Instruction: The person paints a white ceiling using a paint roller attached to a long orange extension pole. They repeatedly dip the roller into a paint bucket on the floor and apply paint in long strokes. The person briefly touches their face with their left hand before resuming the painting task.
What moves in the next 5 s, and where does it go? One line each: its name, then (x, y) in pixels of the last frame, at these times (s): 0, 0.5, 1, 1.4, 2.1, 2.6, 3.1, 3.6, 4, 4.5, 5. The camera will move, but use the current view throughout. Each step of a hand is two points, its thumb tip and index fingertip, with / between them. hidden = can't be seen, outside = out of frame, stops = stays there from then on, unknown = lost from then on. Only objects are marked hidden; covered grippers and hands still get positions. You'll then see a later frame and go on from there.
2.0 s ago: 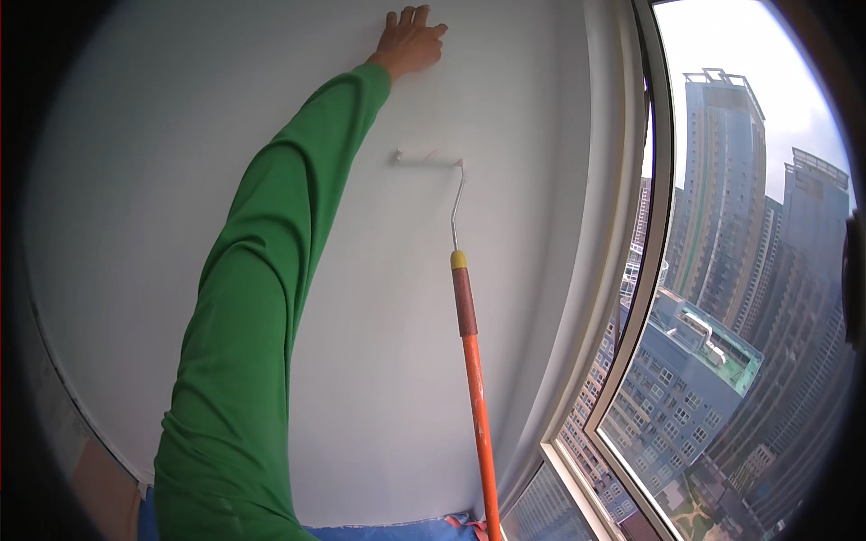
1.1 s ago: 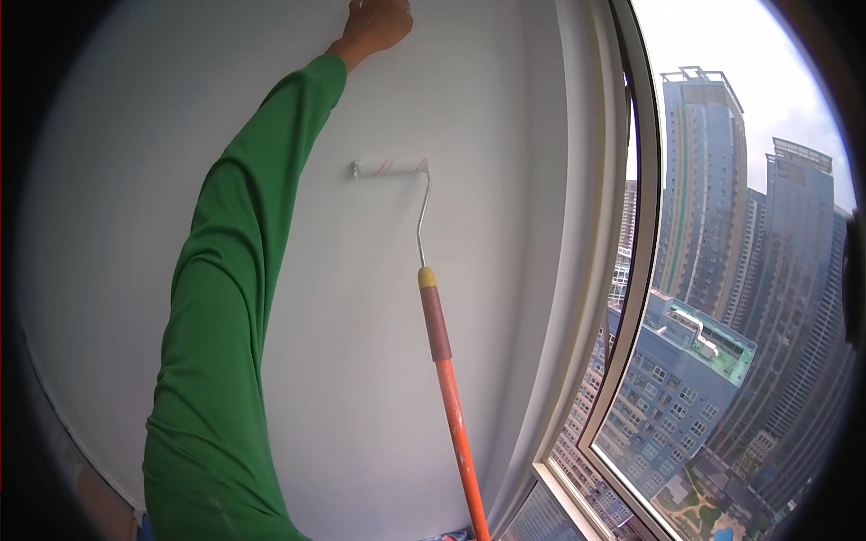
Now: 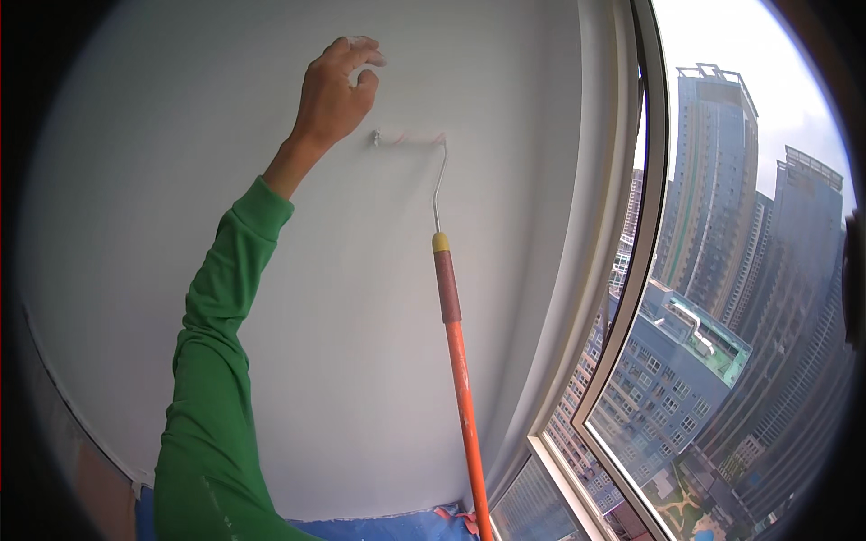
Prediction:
paint roller on orange extension pole: (467, 413) (477, 320) (478, 408) (464, 517) outside (441, 509) outside (419, 540) (407, 521) (427, 531) (431, 450)
left hand: (364, 70)/(380, 61) outside/(448, 527) outside outside outside outside outside outside outside outside (467, 537)/outside

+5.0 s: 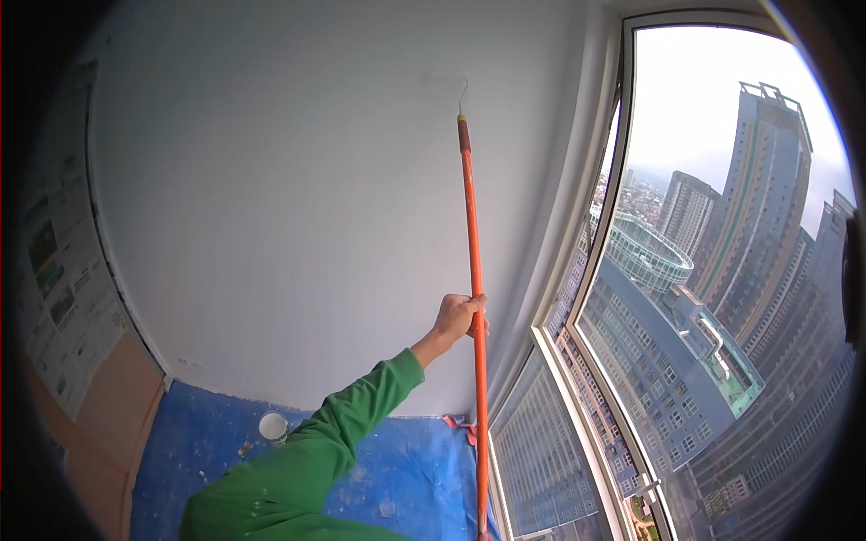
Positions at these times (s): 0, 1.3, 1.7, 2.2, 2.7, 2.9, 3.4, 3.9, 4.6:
paint roller on orange extension pole: (474, 250) (497, 215) (505, 182) (492, 220) (502, 78) (510, 126) (507, 270) (551, 162) (530, 175)
left hand: (485, 295)/(484, 314) (504, 273)/(501, 294) (515, 259)/(511, 278) (500, 321)/(500, 332) (509, 130)/(509, 152) (518, 185)/(518, 204) (517, 388)/(509, 396) (557, 226)/(548, 244) (538, 214)/(528, 229)
right hand: (482, 539)/(474, 540) (478, 498)/(473, 506) (497, 446)/(483, 463) (485, 479)/(477, 486) (503, 318)/(490, 354) (508, 370)/(497, 397) (495, 501)/(489, 516) (552, 401)/(540, 424) (528, 467)/(517, 485)

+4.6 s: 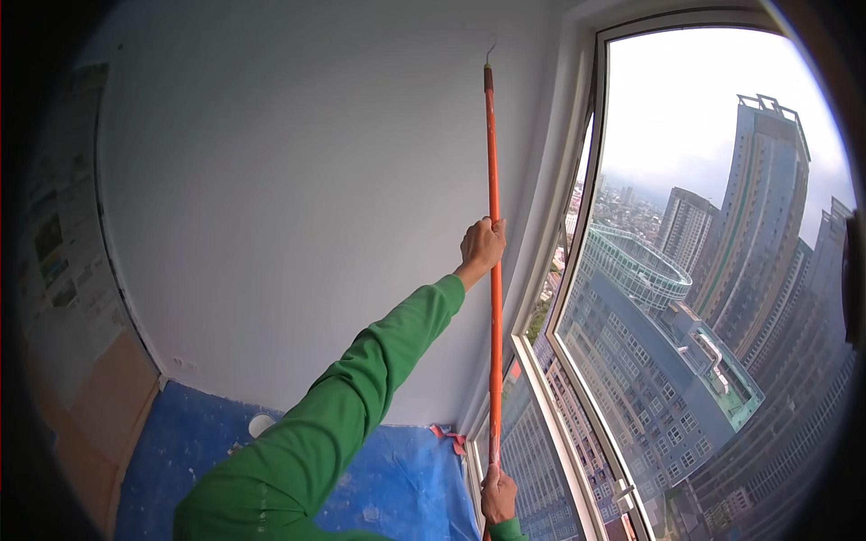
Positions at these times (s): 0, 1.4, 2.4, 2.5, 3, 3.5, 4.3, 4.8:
paint roller on orange extension pole: (492, 183) (443, 414) (259, 387) (220, 398) (124, 504) hidden hidden hidden
left hand: (502, 219)/(494, 234) (459, 458)/(457, 471) (264, 443)/(266, 447) (220, 443)/(226, 449) (100, 484)/(110, 493) unknown
right hand: (494, 465)/(485, 484) outside outside (392, 540)/(400, 535) (306, 512)/(307, 501) (186, 480)/(181, 479) (111, 507)/(113, 508) unknown

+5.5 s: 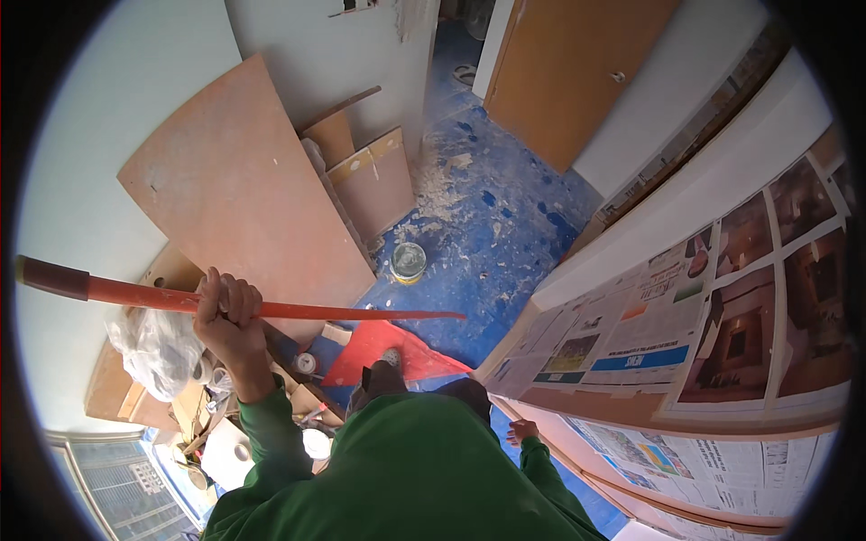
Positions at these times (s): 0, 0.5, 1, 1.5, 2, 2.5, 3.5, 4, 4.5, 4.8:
paint roller on orange extension pole: (264, 310) (365, 137) (445, 74) (446, 53) (442, 65) (455, 83) (483, 100) (478, 113) (487, 115) (488, 112)
left hand: (204, 266)/(217, 304) (330, 102)/(328, 129) (424, 51)/(425, 67) (436, 42)/(437, 52) (440, 59)/(443, 65) (444, 76)/(452, 80) (470, 94)/(479, 99) (463, 109)/(476, 112) (476, 111)/(487, 111) (479, 108)/(488, 107)
right hand: (508, 424)/(508, 424) (503, 351)/(502, 355) (558, 271)/(550, 276) (556, 235)/(555, 238) (542, 192)/(539, 196) (537, 130)/(535, 133) (534, 125)/(536, 127) (509, 105)/(510, 108) (501, 83)/(502, 86) (498, 89)/(499, 92)

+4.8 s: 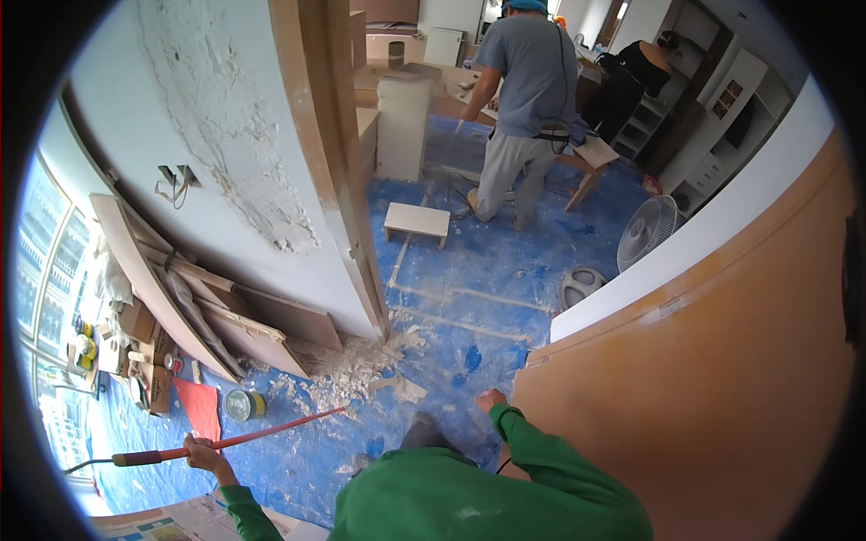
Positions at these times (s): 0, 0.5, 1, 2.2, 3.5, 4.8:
paint roller on orange extension pole: (219, 445) (227, 458) (232, 479) (236, 463) (240, 429) (325, 421)
left hand: (186, 433)/(195, 444) (199, 448)/(209, 459) (207, 472)/(215, 483) (214, 452)/(223, 467) (207, 411)/(222, 425) (214, 430)/(226, 438)
right hand: (474, 398)/(480, 399) (458, 391)/(464, 394) (459, 396)/(463, 398) (464, 383)/(468, 385) (495, 389)/(502, 393) (688, 174)/(676, 178)

